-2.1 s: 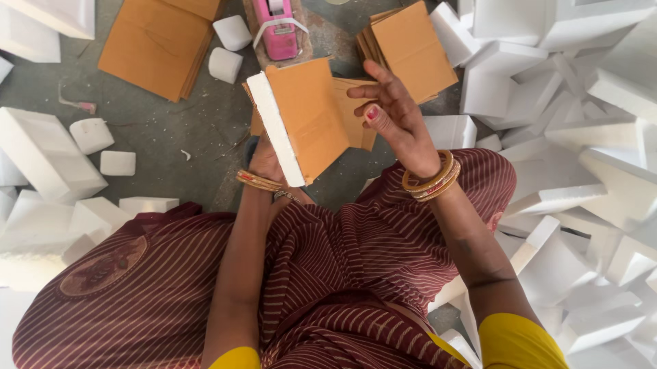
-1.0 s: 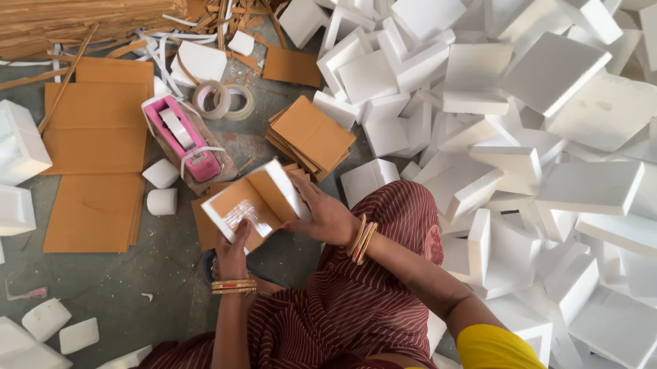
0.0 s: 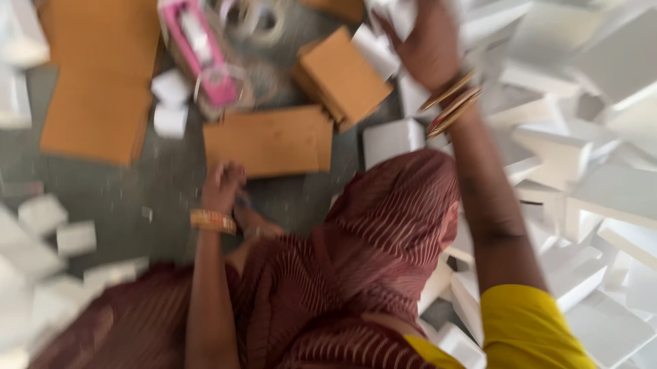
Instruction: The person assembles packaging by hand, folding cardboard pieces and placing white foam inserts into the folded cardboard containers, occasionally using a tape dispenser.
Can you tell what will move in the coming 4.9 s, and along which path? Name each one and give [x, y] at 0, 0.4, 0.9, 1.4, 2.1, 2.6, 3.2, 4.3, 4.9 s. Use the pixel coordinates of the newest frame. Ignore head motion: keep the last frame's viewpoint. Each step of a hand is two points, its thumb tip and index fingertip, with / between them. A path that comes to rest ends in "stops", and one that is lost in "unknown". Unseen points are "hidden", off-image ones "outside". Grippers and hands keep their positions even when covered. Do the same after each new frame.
stack of long cardboard strips: [269, 141] [269, 141] [269, 141] [269, 141] [269, 141] [281, 151] [273, 142] [264, 147] [254, 149]
single long cardboard strip: [263, 146] [263, 146] [263, 146] [263, 146] [263, 146] [276, 157] [272, 146] [267, 154] [258, 158]
left hand: [238, 167]/[241, 170] [226, 177]/[217, 168] [237, 205]/[222, 188] unknown
right hand: [356, 56]/[376, 27] [293, 249]/[295, 240] [304, 271]/[314, 263] [307, 280]/[313, 272] [309, 178]/[297, 128] [317, 151]/[339, 109] [300, 144]/[323, 98] [291, 133]/[314, 99] [280, 136]/[302, 97]

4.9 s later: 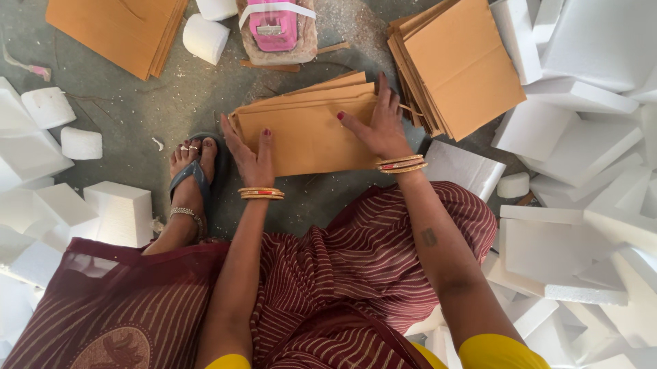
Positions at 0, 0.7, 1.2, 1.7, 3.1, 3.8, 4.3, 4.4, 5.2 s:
white L-shaped foam piece: [464, 168] [464, 168] [464, 168] [464, 168] [386, 104] [343, 139] [348, 136] [344, 135] [308, 128]
stack of long cardboard strips: [305, 127] [308, 126] [337, 123] [342, 127] [314, 170] stops
single long cardboard strip: [305, 136] [302, 131] [320, 127] [320, 128] [299, 143] [287, 148] [310, 142] [316, 143] [371, 148]
left hand: [267, 130]/[225, 114] [263, 133]/[227, 118] [311, 132]/[286, 98] [330, 143]/[310, 107] [263, 148]/[227, 123] [258, 144]/[236, 129] [339, 161]/[307, 144] [333, 161]/[309, 143] [277, 157]/[253, 138]
right hand: [340, 118]/[386, 74] [337, 112]/[377, 65] [345, 112]/[365, 76] [373, 104]/[383, 83] [383, 159]/[406, 142] [305, 195]/[330, 154] [315, 194]/[324, 150] [317, 193]/[326, 151] [363, 156]/[370, 120]

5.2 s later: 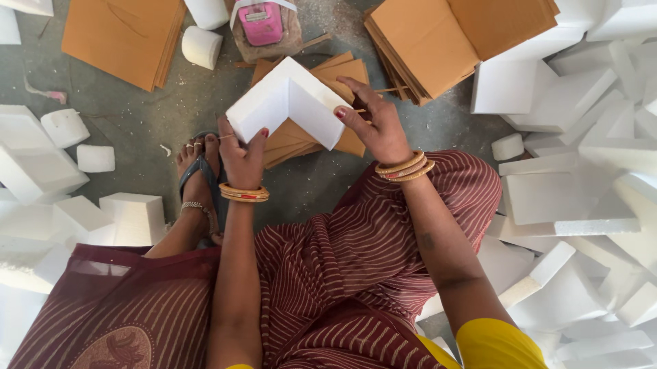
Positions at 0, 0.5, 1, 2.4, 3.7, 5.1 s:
white L-shaped foam piece: [288, 97] [292, 92] [288, 91] [283, 77] [265, 61] [255, 61]
single long cardboard strip: [349, 110] [276, 75] [272, 77] hidden hidden hidden
left hand: [265, 129]/[241, 114] [272, 130]/[253, 112] [272, 130]/[254, 119] [257, 108]/[232, 91] [246, 104]/[219, 92] [244, 102]/[217, 84]
right hand: [338, 110]/[342, 79] [344, 94]/[344, 88] [338, 91]/[335, 88] [333, 118]/[345, 89] [308, 101]/[317, 64] [296, 100]/[305, 50]

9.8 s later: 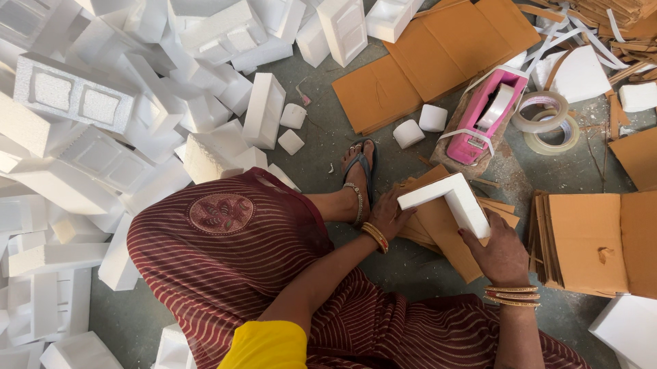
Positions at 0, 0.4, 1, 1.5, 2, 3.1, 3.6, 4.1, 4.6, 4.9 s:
white L-shaped foam piece: [453, 192] [453, 191] [453, 191] [453, 192] [454, 191] [455, 191] [470, 194] [458, 224] stops
single long cardboard strip: hidden hidden hidden hidden hidden hidden hidden [505, 250] [485, 246] [482, 244]
left hand: [416, 208]/[407, 190] [416, 209]/[407, 190] [417, 209]/[407, 191] [417, 209]/[407, 190] [417, 209]/[406, 191] [418, 208]/[408, 191] [421, 196]/[412, 181] [449, 203]/[458, 185] [445, 205]/[458, 185] [440, 202]/[462, 183]
right hand: [459, 232]/[486, 211] [458, 231]/[486, 212] [459, 232]/[487, 212] [458, 231]/[486, 212] [458, 230]/[486, 211] [459, 230]/[488, 213] [480, 232]/[496, 216] [452, 251]/[467, 255] [470, 249]/[504, 231] [457, 249]/[498, 234]

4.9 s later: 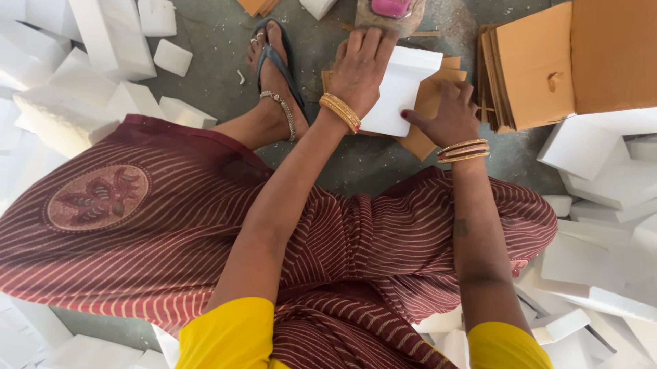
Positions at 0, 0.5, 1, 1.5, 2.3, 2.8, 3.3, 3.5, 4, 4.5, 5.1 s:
white L-shaped foam piece: [398, 88] [392, 78] [396, 93] [386, 88] [386, 88] [381, 88] [394, 90] stops
single long cardboard strip: [429, 100] [430, 84] hidden hidden hidden hidden [437, 97] stops
bundle of folded cardboard sheets: [570, 62] [570, 62] [570, 62] [570, 62] [570, 62] [570, 62] [570, 62] [570, 62] [570, 57] [544, 49] [549, 47]
left hand: [373, 65]/[394, 31] [379, 63]/[385, 19] [389, 80]/[398, 23] [212, 150]/[205, 130] unknown
right hand: [404, 117]/[444, 83] [416, 101]/[454, 60] [403, 83]/[423, 55] [401, 81]/[421, 58] [399, 83]/[417, 61] [400, 82]/[416, 59] [450, 77]/[457, 47] [503, 79]/[549, 42] [628, 72]/outside [494, 91]/[537, 75] [509, 66]/[598, 27]

